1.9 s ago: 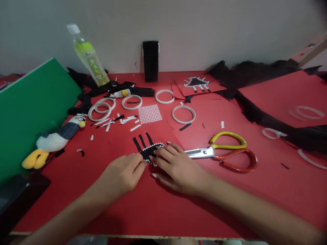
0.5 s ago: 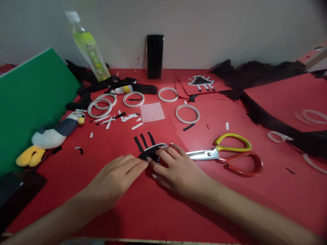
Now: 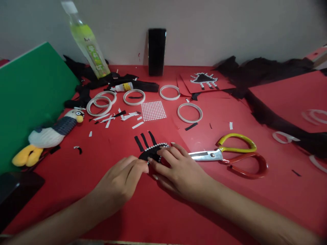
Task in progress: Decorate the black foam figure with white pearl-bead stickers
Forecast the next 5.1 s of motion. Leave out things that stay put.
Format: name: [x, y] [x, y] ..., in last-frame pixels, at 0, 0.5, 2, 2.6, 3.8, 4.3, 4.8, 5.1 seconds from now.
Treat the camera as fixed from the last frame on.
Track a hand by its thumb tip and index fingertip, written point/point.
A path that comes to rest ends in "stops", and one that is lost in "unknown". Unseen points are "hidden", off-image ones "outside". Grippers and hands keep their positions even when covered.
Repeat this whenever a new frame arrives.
black foam figure on red card: [152, 152] [152, 153] [157, 157] stops
white pearl-bead sticker strip: [148, 162] [147, 165] [147, 169] [149, 170] [141, 173] [139, 172] [141, 173] [141, 174]
left hand: [140, 172]/[147, 172] [141, 178]/[146, 185] [137, 173]/[147, 171] [131, 173]/[145, 175] [128, 173]/[136, 177] [134, 175]/[141, 174] [149, 189]/[139, 164] [139, 186]/[134, 176]
right hand: [156, 175]/[150, 164] [155, 175]/[148, 163] [150, 167]/[153, 165] [150, 166]/[153, 162] [149, 169]/[151, 163] stops

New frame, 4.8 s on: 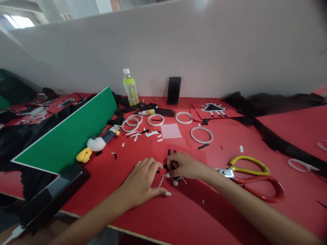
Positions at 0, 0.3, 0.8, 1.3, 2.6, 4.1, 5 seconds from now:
black foam figure on red card: [174, 165] [174, 166] [174, 167] [175, 166] [175, 166] [175, 172] [175, 170]
white pearl-bead sticker strip: [162, 180] [162, 180] [163, 178] [162, 175] [169, 177] [163, 152] [168, 167]
left hand: [169, 192]/[161, 172] [161, 189]/[157, 180] [157, 181]/[162, 171] [156, 178]/[164, 172] [159, 175]/[168, 179] [165, 152]/[166, 149] [169, 168]/[173, 157]
right hand: [168, 177]/[171, 172] [168, 177]/[171, 173] [169, 177]/[172, 173] [171, 175]/[171, 173] [173, 174]/[172, 172] [177, 176]/[176, 169] [171, 164]/[172, 162]

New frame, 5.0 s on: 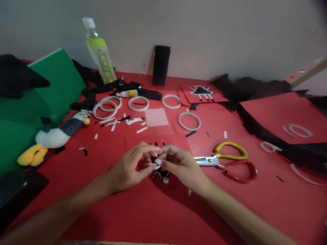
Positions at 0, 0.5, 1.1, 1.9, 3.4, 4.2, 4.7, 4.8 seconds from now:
white pearl-bead sticker strip: [153, 164] [154, 160] [157, 158] [153, 160] [157, 162] stops
left hand: [154, 164]/[158, 152] [152, 161]/[155, 162] [150, 158]/[155, 157] [151, 161]/[157, 160] [154, 168]/[153, 169] [154, 172]/[156, 171] [151, 168]/[157, 169] [151, 169]/[157, 169]
right hand: [156, 161]/[157, 157] [160, 155]/[164, 154] [164, 155]/[162, 152] [159, 163]/[155, 165] [170, 167]/[160, 169] [168, 174]/[159, 179] stops

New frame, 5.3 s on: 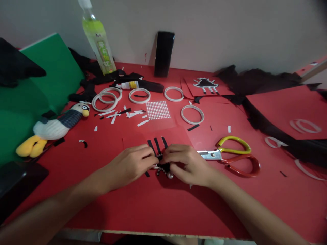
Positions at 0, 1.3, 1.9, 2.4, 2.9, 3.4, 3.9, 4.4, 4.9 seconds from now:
black foam figure on red card: [162, 164] [162, 163] [163, 162] [162, 162] [163, 166] [160, 160] [160, 158] [157, 158] [156, 158]
white pearl-bead sticker strip: [159, 156] [159, 156] [157, 158] [156, 159] [156, 161] [156, 158] [153, 158] [149, 159] [147, 160]
left hand: [156, 165]/[157, 166] [151, 160]/[156, 166] [151, 161]/[155, 166] [151, 161]/[155, 165] [149, 163]/[157, 162] [144, 163]/[152, 166] [141, 160]/[144, 165] [142, 159]/[144, 164] [141, 164]/[143, 167]
right hand: [171, 163]/[160, 167] [173, 165]/[161, 170] [163, 164]/[161, 160] [159, 164]/[160, 161] [164, 160]/[159, 161] [161, 175]/[161, 177] [164, 171]/[157, 169] [159, 172]/[153, 168] [159, 171]/[154, 170]

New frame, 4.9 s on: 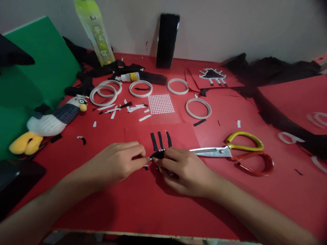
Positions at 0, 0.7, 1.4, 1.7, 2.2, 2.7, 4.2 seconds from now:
left hand: [144, 162]/[145, 165] [140, 162]/[142, 165] [141, 160]/[143, 162] [140, 163]/[142, 165] [141, 172]/[139, 171] [143, 173]/[146, 167] [140, 160]/[138, 167]
right hand: [163, 169]/[158, 168] [163, 167]/[154, 162] [160, 169]/[149, 158] stops

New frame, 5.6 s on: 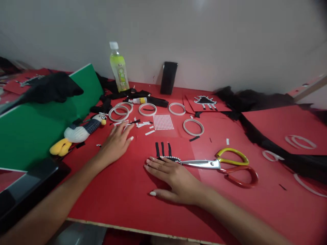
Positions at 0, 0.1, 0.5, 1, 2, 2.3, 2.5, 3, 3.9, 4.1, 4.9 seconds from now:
black foam figure on red card: [165, 159] [164, 159] [170, 168] [170, 168] [170, 168] [170, 168] [170, 168] [165, 172] [167, 181] stops
white pearl-bead sticker strip: hidden hidden hidden [165, 117] [165, 116] [146, 105] [151, 110] [150, 153] [159, 164] [159, 161] [149, 162]
left hand: [132, 137]/[135, 125] [127, 132]/[128, 117] [158, 131]/[157, 122] [174, 129]/[172, 129] [167, 114]/[166, 119] [148, 97]/[147, 100] [156, 115]/[153, 114] [153, 157]/[155, 155] [162, 168]/[164, 162] [162, 168]/[165, 158] [152, 165]/[148, 165]
right hand: [152, 197]/[144, 168] [154, 189]/[146, 165] [187, 140]/[184, 130] [192, 139]/[187, 132] [169, 146]/[169, 134] [171, 147]/[170, 136] [175, 147]/[171, 136] [162, 176]/[156, 156] [163, 168]/[161, 162] [167, 163]/[164, 154] [171, 154]/[170, 155]

